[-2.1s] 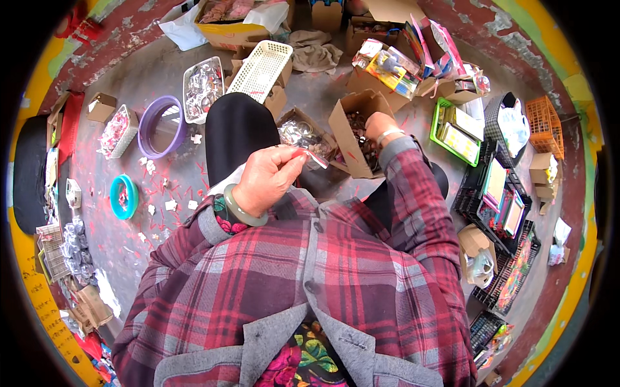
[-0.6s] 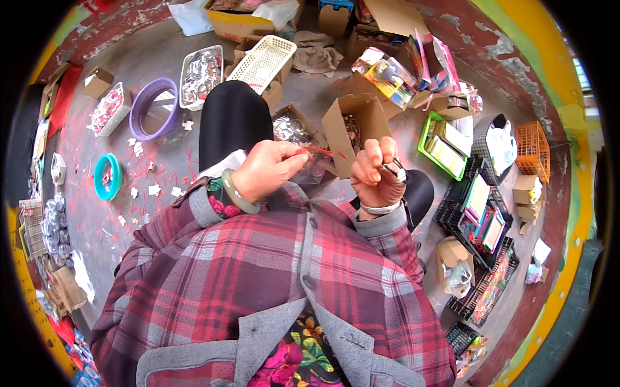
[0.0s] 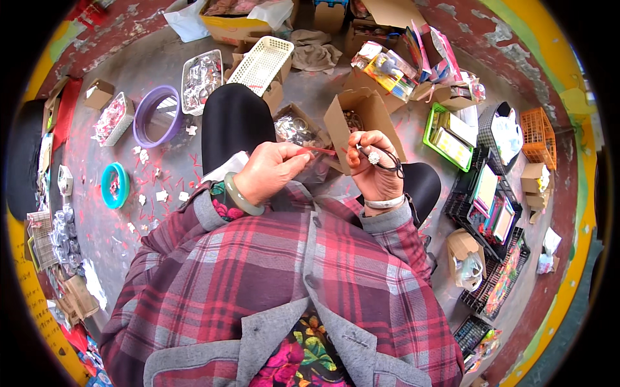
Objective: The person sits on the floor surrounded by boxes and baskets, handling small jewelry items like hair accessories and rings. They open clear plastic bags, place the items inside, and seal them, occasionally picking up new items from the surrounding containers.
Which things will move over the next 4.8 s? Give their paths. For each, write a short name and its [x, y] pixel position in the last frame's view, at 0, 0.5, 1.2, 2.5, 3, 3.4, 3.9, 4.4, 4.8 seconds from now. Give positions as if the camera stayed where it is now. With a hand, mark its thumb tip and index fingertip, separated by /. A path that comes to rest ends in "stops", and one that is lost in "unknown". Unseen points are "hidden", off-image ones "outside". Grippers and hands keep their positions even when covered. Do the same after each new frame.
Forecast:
black hair tie with charm: [382, 161] [364, 134] [328, 160] [321, 173] [315, 172] [318, 170] [316, 145] [323, 142] [327, 134]
small clear plastic bag: [317, 164] [317, 163] [312, 175] [318, 177] [320, 179] [320, 177] [322, 160] [324, 163] [320, 169]
left hand: [306, 158]/[310, 160] [307, 158]/[311, 162] [311, 163]/[315, 158] [303, 167]/[326, 156] [301, 172]/[325, 160] [302, 177]/[328, 164] [309, 155]/[324, 154] [312, 156]/[327, 158] [317, 162]/[329, 164]
right hand: [372, 147]/[368, 139] [366, 139]/[359, 132] [338, 174]/[331, 163] [343, 169]/[330, 160] [337, 171]/[325, 165] [341, 165]/[331, 156] [351, 161]/[341, 144] [343, 166]/[337, 157] [333, 159]/[332, 153]

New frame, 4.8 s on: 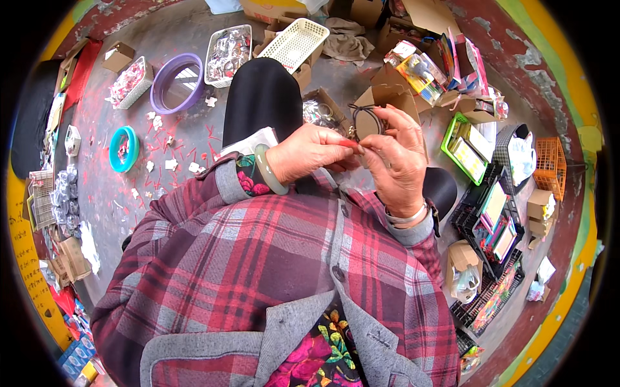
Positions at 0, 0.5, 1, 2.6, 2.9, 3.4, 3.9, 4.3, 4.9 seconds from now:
black hair tie with charm: [365, 123] [366, 126] [366, 138] [357, 154] [358, 153] [352, 161] [351, 158] [346, 164] [347, 164]
thin red peel-off strip: [348, 143] [347, 141] [346, 136] [355, 135] [356, 136] [358, 142] [361, 128] [358, 136] [360, 132]
left hand: [350, 149]/[359, 153] [348, 141]/[357, 145] [344, 138]/[355, 141] [347, 134]/[358, 138] [348, 134]/[362, 139] [353, 143]/[363, 145] [345, 126]/[357, 131] [349, 135]/[361, 139] [345, 128]/[358, 136]
right hand: [367, 149]/[368, 142] [364, 154]/[363, 144] [360, 160]/[360, 153] [372, 152]/[375, 141] [380, 153]/[381, 150] [369, 155]/[366, 151] [383, 156]/[379, 135] [362, 164]/[358, 152] [365, 158]/[360, 147]

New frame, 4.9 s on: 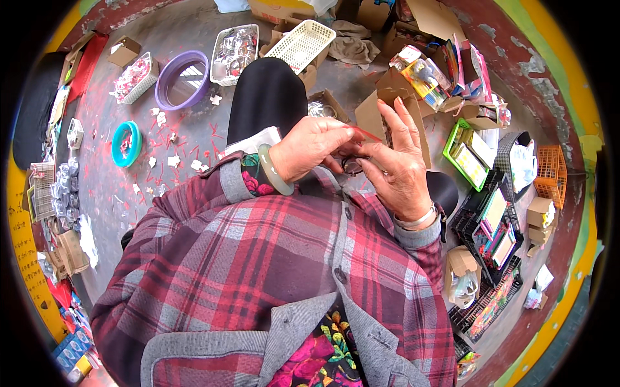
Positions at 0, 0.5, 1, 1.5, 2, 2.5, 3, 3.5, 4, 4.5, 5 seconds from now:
black hair tie with charm: [352, 165] [355, 169] [361, 162] [357, 162] [355, 159] [359, 157] [362, 156] [359, 163] stops
thin red peel-off strip: [365, 134] [363, 132] [367, 126] [367, 126] [363, 130] [363, 138] [374, 146] [447, 161] hidden hidden hidden
left hand: [350, 129]/[363, 138] [351, 130]/[363, 139] [355, 132]/[365, 133] [346, 126]/[358, 130] [351, 132]/[363, 136] [358, 148]/[369, 140] [358, 146]/[368, 143] [352, 132]/[362, 138] [346, 130]/[358, 137] stops
right hand: [369, 160]/[365, 149] [372, 151]/[380, 139] [376, 144]/[372, 138] [382, 138]/[372, 140] [381, 140]/[384, 133] [368, 146]/[371, 140] [383, 145]/[384, 143] [464, 169]/[464, 164] [450, 237]/[450, 235] [432, 251]/[436, 246] [433, 253]/[431, 256]

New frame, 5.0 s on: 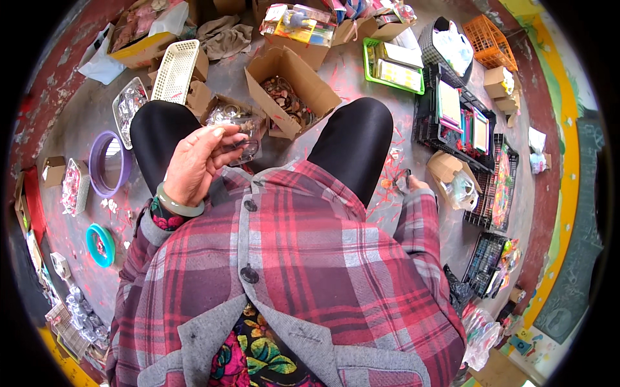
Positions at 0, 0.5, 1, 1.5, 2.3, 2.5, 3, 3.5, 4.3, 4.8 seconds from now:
black hair tie with charm: [245, 147] [245, 148] [241, 149] [246, 147] [246, 154] [248, 152] [248, 153] [251, 155] stops
small clear plastic bag: [245, 141] [244, 141] [241, 142] [244, 144] [244, 151] [247, 149] [246, 151] [249, 153] stops
left hand: [214, 130]/[232, 127] [213, 131]/[231, 129] [214, 131]/[230, 128] [220, 126]/[238, 125] [224, 130]/[244, 125] [227, 131]/[242, 124] [230, 132]/[241, 128] [231, 131]/[244, 126] [224, 139]/[240, 126] [231, 134]/[242, 130]
right hand: [408, 173]/[409, 177] [423, 162]/[414, 163] [427, 141]/[416, 140] [298, 124]/[295, 97] [255, 142]/[251, 124] [254, 136]/[255, 116] [257, 133]/[254, 127] [259, 130]/[251, 120] [264, 128]/[254, 128] [261, 129]/[252, 129]

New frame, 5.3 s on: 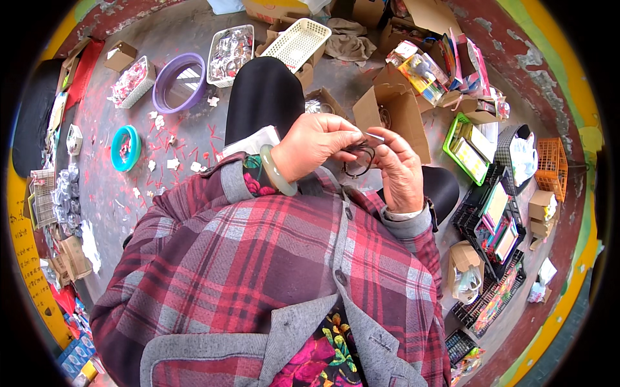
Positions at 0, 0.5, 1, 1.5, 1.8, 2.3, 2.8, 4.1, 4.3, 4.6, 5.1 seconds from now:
black hair tie with charm: [358, 160] [358, 164] [357, 166] [357, 166] [349, 170] [359, 140] [331, 125] hidden hidden hidden hidden
small clear plastic bag: [360, 156] [358, 162] [358, 162] [357, 165] [350, 169] [359, 140] [331, 125] hidden hidden hidden hidden
stack of clear plastic bags: [251, 142] [251, 142] [251, 142] [251, 142] [251, 142] [251, 142] [251, 142] [228, 156] stops
left hand: [356, 133]/[362, 135] [360, 142]/[366, 144] [357, 139]/[363, 143] [360, 142]/[363, 144] [355, 150]/[356, 152] [295, 110]/[300, 111] [257, 119]/[261, 120] [239, 161]/[233, 153] [243, 161]/[234, 153] [244, 159]/[234, 154] [247, 157]/[235, 153]
right hand: [381, 146]/[374, 129] [373, 148]/[371, 140] [378, 148]/[375, 145] [376, 147]/[371, 147] [366, 156]/[364, 153] [379, 127]/[376, 124] [340, 111]/[339, 112] [274, 151]/[290, 147] [277, 149]/[289, 146] stops

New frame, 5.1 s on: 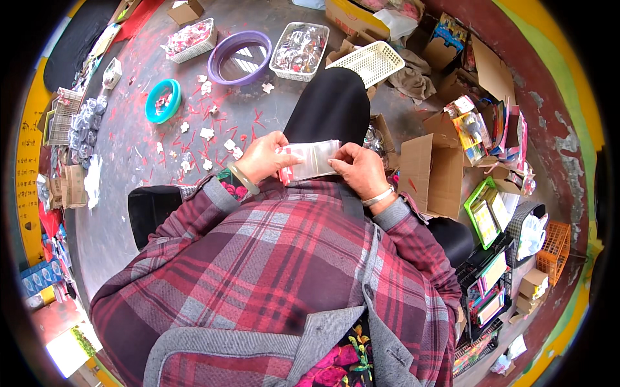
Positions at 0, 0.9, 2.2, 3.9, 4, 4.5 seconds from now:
small clear plastic bag with red edge: [311, 160] [315, 160] [345, 166] [396, 174] stops
left hand: [300, 159]/[287, 150] [297, 157]/[288, 150] [295, 157]/[286, 151] [378, 164]/[377, 166] [380, 165]/[377, 166] [380, 156]/[379, 163]
right hand: [335, 161]/[339, 160] [338, 162]/[331, 158] [369, 163]/[366, 162] [427, 179]/[415, 185] [424, 179]/[413, 186] [421, 184]/[417, 181]

